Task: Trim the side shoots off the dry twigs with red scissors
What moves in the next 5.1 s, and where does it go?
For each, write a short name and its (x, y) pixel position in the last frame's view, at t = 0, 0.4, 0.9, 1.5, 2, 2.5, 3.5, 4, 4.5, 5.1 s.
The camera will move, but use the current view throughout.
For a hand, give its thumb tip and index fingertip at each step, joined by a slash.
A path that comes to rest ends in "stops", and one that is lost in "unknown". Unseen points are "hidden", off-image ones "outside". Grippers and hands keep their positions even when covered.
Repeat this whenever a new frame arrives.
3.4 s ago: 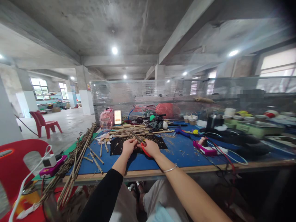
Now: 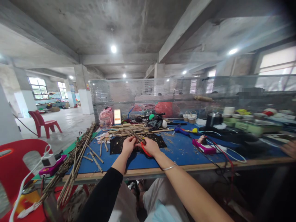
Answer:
red scissors: (142, 146) (142, 146) (142, 146) (142, 146) (142, 147) (143, 145) (160, 133) stops
left hand: (136, 138)/(137, 138) (134, 137)/(135, 138) (135, 138)/(136, 138) (133, 137)/(134, 137) (134, 139)/(136, 139) (137, 143)/(137, 141) (132, 130)/(133, 131) (132, 133)/(132, 133) (131, 129)/(130, 132) (128, 130)/(128, 132)
right hand: (138, 144)/(143, 143) (138, 145)/(144, 144) (137, 146)/(143, 143) (138, 146)/(143, 143) (137, 146)/(143, 144) (139, 143)/(143, 142) (157, 129)/(157, 135) (155, 133)/(155, 138) stops

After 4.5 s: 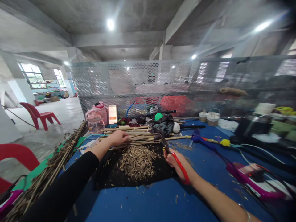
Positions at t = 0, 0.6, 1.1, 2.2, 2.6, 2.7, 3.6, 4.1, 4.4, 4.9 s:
red scissors: (171, 155) (171, 155) (171, 156) (170, 156) (169, 155) (170, 155) (169, 156) (169, 157) (165, 163) (158, 157)
long dry twig: hidden hidden hidden hidden hidden hidden hidden (129, 127) (134, 150) (138, 173)
left hand: (128, 137)/(127, 141) (124, 138)/(124, 141) (124, 145)/(125, 142) (122, 141)/(123, 140) (122, 142)/(122, 142) (123, 140)/(122, 141) (128, 137)/(128, 139) (129, 122)/(130, 124) (136, 142)/(134, 140) (136, 161)/(135, 150)
right hand: (167, 155)/(165, 159) (167, 156)/(165, 159) (166, 156)/(165, 160) (165, 155)/(163, 160) (165, 155)/(164, 160) (165, 155)/(164, 160) (165, 156)/(163, 161) (163, 153)/(163, 160) (156, 158)/(160, 160) (150, 152)/(154, 150)

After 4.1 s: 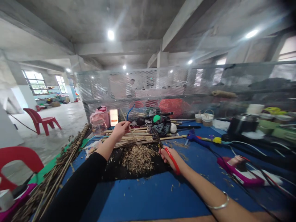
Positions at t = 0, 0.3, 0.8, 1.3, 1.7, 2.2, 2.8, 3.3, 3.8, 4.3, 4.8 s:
red scissors: (166, 152) (162, 158) (156, 153) (149, 157) (148, 163) (147, 162) (147, 165) (147, 162) (146, 161) (144, 161) (146, 159)
long dry twig: (129, 128) (135, 146) (138, 166) (141, 170) (145, 174) (147, 174) (149, 176) (148, 175) (148, 175) (145, 172) (144, 172)
left hand: (129, 123)/(130, 124) (136, 139)/(135, 138) (137, 155)/(135, 147) (142, 159)/(141, 153) (143, 162)/(141, 157) (148, 168)/(145, 161) (147, 170)/(144, 162) (147, 169)/(144, 160) (146, 166)/(143, 161) (145, 166)/(142, 160) (145, 163)/(141, 160)
right hand: (160, 149)/(160, 156) (154, 154)/(158, 156) (148, 149)/(152, 148) (139, 156)/(143, 157) (135, 157)/(138, 164) (135, 160)/(144, 157) (136, 162)/(146, 162) (136, 161)/(147, 154) (136, 160)/(148, 156) (134, 162)/(146, 151) (137, 159)/(148, 157)

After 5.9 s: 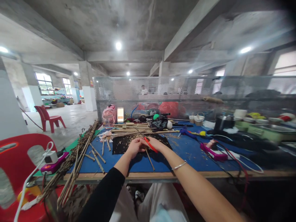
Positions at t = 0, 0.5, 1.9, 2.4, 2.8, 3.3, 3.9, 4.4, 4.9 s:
left hand: (146, 141)/(146, 141) (145, 142)/(145, 141) (144, 139)/(144, 141) (145, 140)/(145, 143) (143, 138)/(143, 141) (143, 139)/(143, 138) (143, 140)/(143, 138) (143, 139)/(143, 136) (145, 144)/(145, 138)

